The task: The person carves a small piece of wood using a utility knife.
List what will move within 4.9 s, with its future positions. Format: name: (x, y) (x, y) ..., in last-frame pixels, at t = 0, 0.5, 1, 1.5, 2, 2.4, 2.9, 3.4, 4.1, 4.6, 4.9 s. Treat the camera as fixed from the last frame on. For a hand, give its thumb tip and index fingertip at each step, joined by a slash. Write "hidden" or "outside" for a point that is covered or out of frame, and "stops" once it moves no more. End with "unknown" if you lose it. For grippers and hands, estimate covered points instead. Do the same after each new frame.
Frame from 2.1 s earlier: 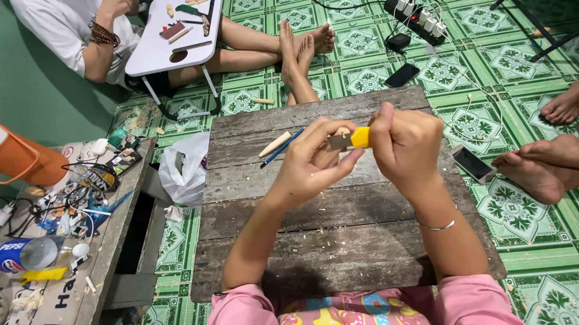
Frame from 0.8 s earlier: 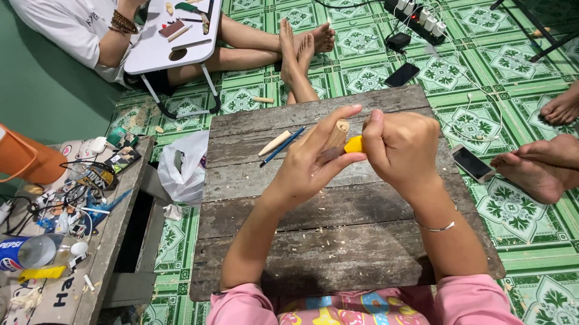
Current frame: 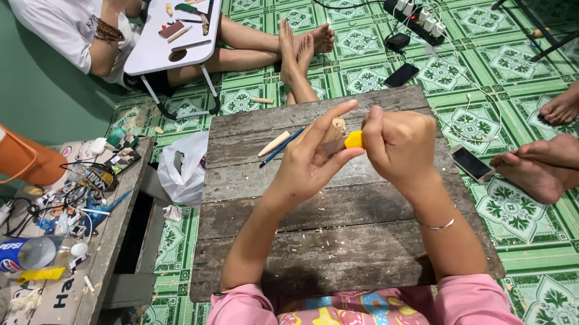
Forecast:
yellow utility knife: (356, 139) (356, 148) (356, 142) (354, 147) (356, 145) (356, 146) (362, 139) (357, 142) (358, 143) (357, 151) (357, 151)
small cylindrical wood piece: (331, 135) (334, 141) (332, 136) (331, 140) (333, 142) (331, 144) (333, 140) (335, 139) (335, 140) (331, 153) (332, 152)
left hand: (352, 149)/(346, 110) (361, 161)/(355, 112) (361, 156)/(355, 112) (359, 162)/(350, 117) (355, 157)/(346, 136) (356, 158)/(341, 146) (358, 155)/(346, 142) (355, 153)/(346, 136) (355, 152)/(349, 128) (356, 162)/(341, 156) (356, 164)/(339, 158)
right hand: (374, 110)/(385, 150) (378, 114)/(383, 153) (382, 112)/(377, 149) (369, 115)/(378, 152) (374, 114)/(376, 159) (376, 115)/(378, 159) (382, 110)/(385, 151) (385, 112)/(379, 149) (381, 113)/(377, 148) (374, 117)/(377, 161) (376, 117)/(379, 161)

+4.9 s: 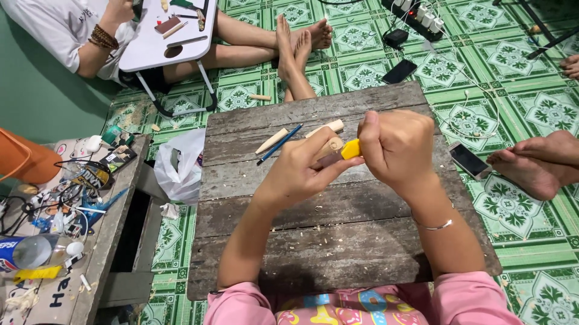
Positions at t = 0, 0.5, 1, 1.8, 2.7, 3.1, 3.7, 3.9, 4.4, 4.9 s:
yellow utility knife: (354, 148) (355, 142) (354, 149) (357, 140) (373, 128) (355, 141) (358, 136) (354, 137) (354, 136) (354, 132)
small cylindrical wood piece: (328, 149) (325, 152) (330, 151) (325, 151) (316, 128) (331, 140) (328, 136) stops
left hand: (353, 161)/(336, 155) (351, 156)/(338, 153) (352, 163)/(341, 155) (351, 155)/(340, 149) (317, 137)/(329, 106) (346, 155)/(343, 134) (350, 150)/(339, 140) (351, 153)/(339, 136) (350, 153)/(336, 140) (351, 147)/(340, 137)
right hand: (373, 114)/(376, 158) (378, 113)/(373, 154) (371, 116)/(376, 154) (377, 111)/(369, 147) (394, 97)/(377, 133) (369, 113)/(383, 149) (381, 111)/(380, 146) (372, 112)/(380, 144) (376, 113)/(374, 145) (379, 110)/(373, 143)

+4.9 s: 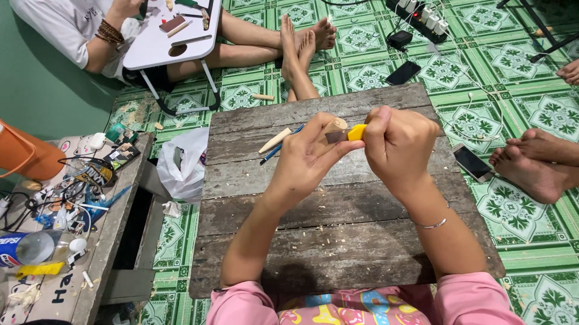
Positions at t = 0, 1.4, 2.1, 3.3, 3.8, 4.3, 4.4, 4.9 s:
yellow utility knife: (359, 133) (359, 137) (357, 151) (353, 148) (356, 151) (347, 151) (346, 151) (354, 145)
small cylindrical wood piece: (329, 134) (332, 136) (332, 150) (325, 150) (329, 152) (324, 148) stops
left hand: (356, 147)/(345, 137) (355, 151)/(340, 144) (361, 165)/(342, 157) (356, 162)/(331, 157) (357, 164)/(338, 156) (350, 167)/(331, 151) (349, 166)/(330, 150) (353, 160)/(329, 155)
right hand: (384, 111)/(378, 143) (383, 113)/(376, 147) (373, 120)/(380, 155) (374, 123)/(365, 151) (377, 122)/(376, 158) (364, 123)/(370, 158) (364, 122)/(372, 158) (379, 121)/(356, 148)

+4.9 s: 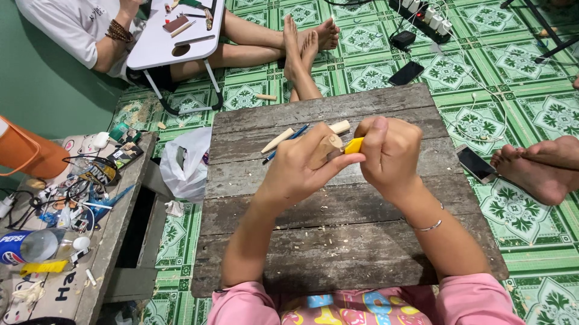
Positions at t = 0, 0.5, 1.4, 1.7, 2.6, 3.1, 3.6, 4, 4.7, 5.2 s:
yellow utility knife: (356, 145) (353, 154) (463, 100) (415, 174) (333, 195) (335, 196) stops
small cylindrical wood piece: (325, 151) (329, 156) (298, 130) (313, 154) (308, 183) (310, 188) stops
left hand: (355, 160)/(331, 155) (360, 164)/(341, 150) (307, 137)/(317, 117) (318, 138)/(345, 118) (306, 186)/(313, 168) (326, 202)/(322, 171) stops
right hand: (381, 121)/(359, 148) (365, 123)/(371, 152) (434, 118)/(452, 95) (406, 194)/(394, 158) (331, 204)/(324, 186) (333, 206)/(325, 187) (333, 208)/(327, 192) stops

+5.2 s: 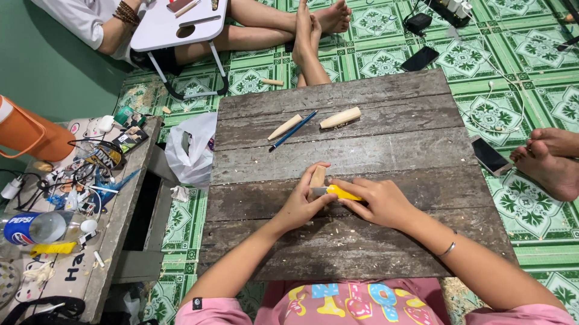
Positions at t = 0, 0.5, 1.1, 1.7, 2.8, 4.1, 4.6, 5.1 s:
yellow utility knife: (343, 192) (344, 193) (349, 196) (353, 201) (355, 205) (354, 204) (349, 201) (352, 205)
small cylindrical wood piece: (317, 181) (317, 182) (320, 187) (320, 187) (319, 191) stops
left hand: (335, 197)/(330, 166) (335, 198)/(331, 167) (335, 198)/(330, 190) (336, 198)/(330, 193) (340, 204)/(329, 201) (342, 200)/(332, 198) stops
right hand: (342, 202)/(333, 184) (344, 202)/(335, 184) (347, 204)/(332, 191) (348, 198)/(331, 194) (350, 202)/(347, 215) (348, 200)/(339, 210) (349, 197)/(336, 203) (349, 201)/(348, 213)

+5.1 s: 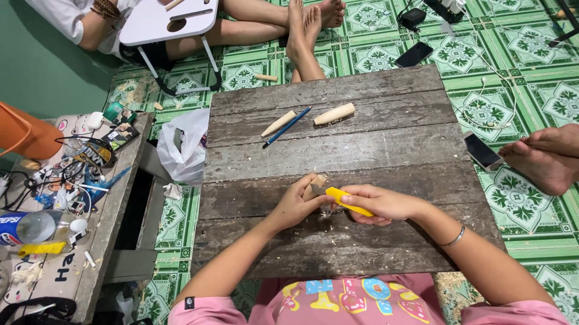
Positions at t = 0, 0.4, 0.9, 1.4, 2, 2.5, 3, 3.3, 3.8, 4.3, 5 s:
left hand: (334, 198)/(326, 190) (330, 191)/(319, 188) (330, 196)/(325, 187) (334, 201)/(326, 188) (335, 199)/(321, 197) (334, 200)/(319, 198) (338, 192)/(327, 187) (333, 195)/(323, 189) (335, 197)/(331, 175) (332, 192)/(325, 186) (333, 195)/(312, 197)
right hand: (342, 197)/(341, 208) (341, 192)/(329, 198) (342, 196)/(332, 204) (343, 199)/(337, 210) (341, 198)/(338, 208) (343, 199)/(334, 208) (342, 195)/(331, 204) (342, 197)/(329, 202) (342, 198)/(329, 203) (341, 194)/(327, 196) (340, 195)/(327, 197)

